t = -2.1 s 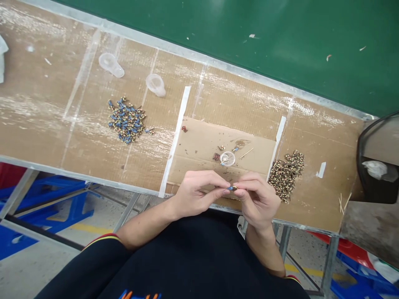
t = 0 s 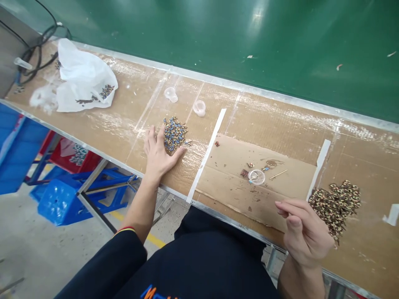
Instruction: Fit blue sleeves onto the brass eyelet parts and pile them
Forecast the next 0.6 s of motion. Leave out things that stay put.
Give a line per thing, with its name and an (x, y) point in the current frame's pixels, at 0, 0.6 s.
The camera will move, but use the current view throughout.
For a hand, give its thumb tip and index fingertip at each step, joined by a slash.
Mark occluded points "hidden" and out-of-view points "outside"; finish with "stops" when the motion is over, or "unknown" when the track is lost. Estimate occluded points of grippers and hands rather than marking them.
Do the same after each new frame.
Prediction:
left hand: (181, 146)/(163, 125) (189, 134)/(181, 120)

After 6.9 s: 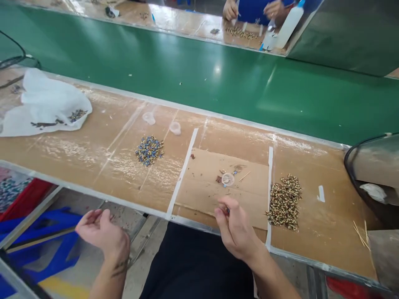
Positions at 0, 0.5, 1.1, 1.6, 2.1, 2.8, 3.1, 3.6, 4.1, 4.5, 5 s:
wooden toothpick: hidden hidden (230, 189) (230, 184) (230, 179) (228, 177) (239, 175) (231, 179) (230, 179) (231, 178) (235, 175)
small blue sleeve piece: hidden hidden hidden (197, 194) (212, 186) (216, 171) (219, 177) stops
left hand: (114, 200)/(95, 217) (195, 202)/(200, 196) (206, 194)/(210, 197) (200, 194)/(200, 194) (215, 184)/(208, 183) (218, 174)/(219, 168) (220, 177)/(221, 178) (221, 180)/(224, 180) (223, 180)/(223, 180) stops
right hand: (217, 208)/(213, 202) (215, 201)/(206, 187) (234, 196)/(230, 193) (221, 181)/(220, 183) (230, 178)/(232, 181) (229, 175)/(230, 180) (250, 173)/(250, 178) (237, 177)/(237, 180) (235, 177)/(235, 179) (240, 176)/(239, 178) (237, 173)/(236, 174)

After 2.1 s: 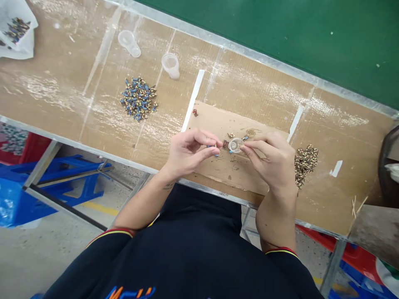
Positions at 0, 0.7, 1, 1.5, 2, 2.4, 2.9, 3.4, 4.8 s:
wooden toothpick: (239, 146) (237, 144) (255, 144) (243, 148) (241, 147) (244, 147) (247, 142) hidden hidden
small blue sleeve piece: (218, 154) (224, 136) (227, 143) (229, 145) (229, 146) (229, 145) (227, 146) (231, 150) (231, 154)
left hand: (223, 152)/(213, 150) (226, 140)/(229, 131) (227, 143)/(229, 144) (229, 146)/(233, 147) (231, 147)/(231, 147) (231, 147)/(232, 147) (228, 146)/(229, 146) (230, 149)/(229, 149) (230, 154)/(230, 155)
right hand: (239, 145)/(241, 148) (239, 142)/(239, 147) (274, 143)/(268, 148) (254, 147)/(251, 150) (251, 146)/(247, 147) (258, 145)/(253, 147) (250, 140)/(247, 140) (294, 146)/(292, 146) (281, 151)/(278, 151)

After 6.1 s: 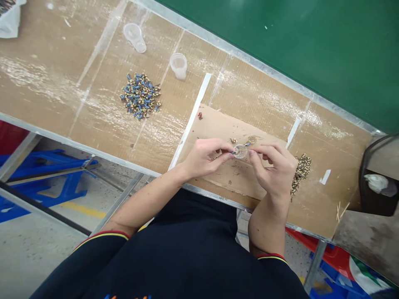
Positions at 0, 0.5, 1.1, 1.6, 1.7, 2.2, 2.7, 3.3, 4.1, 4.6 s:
wooden toothpick: (244, 150) (251, 159) (248, 158) (250, 152) (246, 150) hidden hidden hidden hidden hidden
small blue sleeve piece: (233, 153) (234, 154) (234, 154) (234, 157) (233, 157) (235, 160) (227, 177) (226, 177) (240, 189) (236, 190)
brass eyelet part: hidden hidden hidden hidden hidden hidden hidden (308, 159) (248, 190) (241, 191)
left hand: (233, 154)/(234, 154) (233, 154)/(234, 156) (233, 154)/(234, 157) (236, 157)/(235, 159) (235, 157)/(234, 159) (235, 162)/(233, 164) (228, 179)/(223, 181) (229, 181)/(224, 180) (241, 192)/(237, 191) (234, 189)/(234, 194)
right hand: (252, 150)/(248, 153) (264, 159)/(261, 165) (259, 158)/(254, 161) (258, 152)/(255, 156) (250, 151)/(247, 152) (299, 176)/(297, 172) (280, 163)/(275, 161) (306, 162)/(304, 161) (248, 190)/(267, 188) (241, 191)/(261, 190)

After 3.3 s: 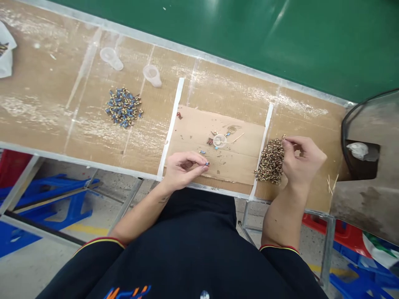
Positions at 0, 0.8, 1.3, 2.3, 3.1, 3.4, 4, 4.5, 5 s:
small blue sleeve piece: (206, 164) (219, 172) (217, 174) (217, 170) (216, 172) (215, 174) (214, 176) (213, 172) (212, 169)
brass eyelet part: (284, 138) (226, 172) (221, 174) (220, 172) (219, 172) (218, 174) (217, 176) (217, 171) (215, 169)
left hand: (208, 167)/(206, 168) (220, 175)/(217, 175) (216, 174)/(215, 178) (218, 172)/(214, 173) (216, 173)/(218, 173) (215, 174)/(216, 175) (214, 175)/(215, 178) (215, 173)/(214, 174) (216, 173)/(216, 168)
right hand: (282, 141)/(281, 141) (227, 173)/(241, 166) (222, 175)/(236, 170) (222, 171)/(217, 170) (220, 170)/(215, 171) (218, 173)/(211, 174) (216, 174)/(211, 177) (216, 175)/(213, 166) (217, 167)/(208, 165)

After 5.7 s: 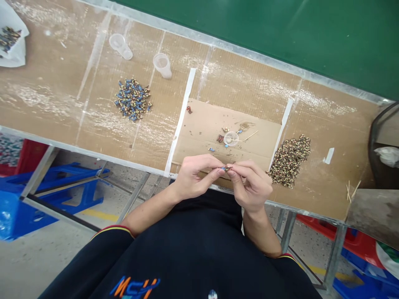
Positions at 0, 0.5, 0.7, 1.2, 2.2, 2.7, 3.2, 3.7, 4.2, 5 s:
wooden toothpick: hidden hidden hidden hidden hidden (235, 138) (246, 166) (239, 172) (236, 172) hidden
small blue sleeve piece: (225, 169) (223, 170) (194, 143) hidden hidden hidden hidden hidden hidden hidden
brass eyelet part: (228, 169) (225, 170) (196, 142) hidden hidden hidden hidden hidden hidden hidden
small blue sleeve piece: (212, 149) (212, 149) (212, 149) (212, 149) (214, 153) (215, 156) (221, 164) (225, 169) (225, 170) (222, 170)
left hand: (226, 171)/(227, 173) (226, 172)/(225, 176) (192, 146)/(194, 148) (138, 122)/(138, 143) (211, 150)/(212, 152) (215, 154)/(216, 154) (222, 164)/(222, 164) (224, 169)/(227, 171) (225, 169)/(227, 173) (223, 170)/(223, 171)
right hand: (229, 169)/(221, 169) (225, 169)/(218, 170) (230, 164)/(233, 149) (247, 161)/(244, 160) (233, 135)/(229, 139) (236, 136)/(235, 142) (264, 160)/(261, 169) (252, 164)/(251, 178) (247, 165)/(248, 177) (258, 139)/(255, 146)

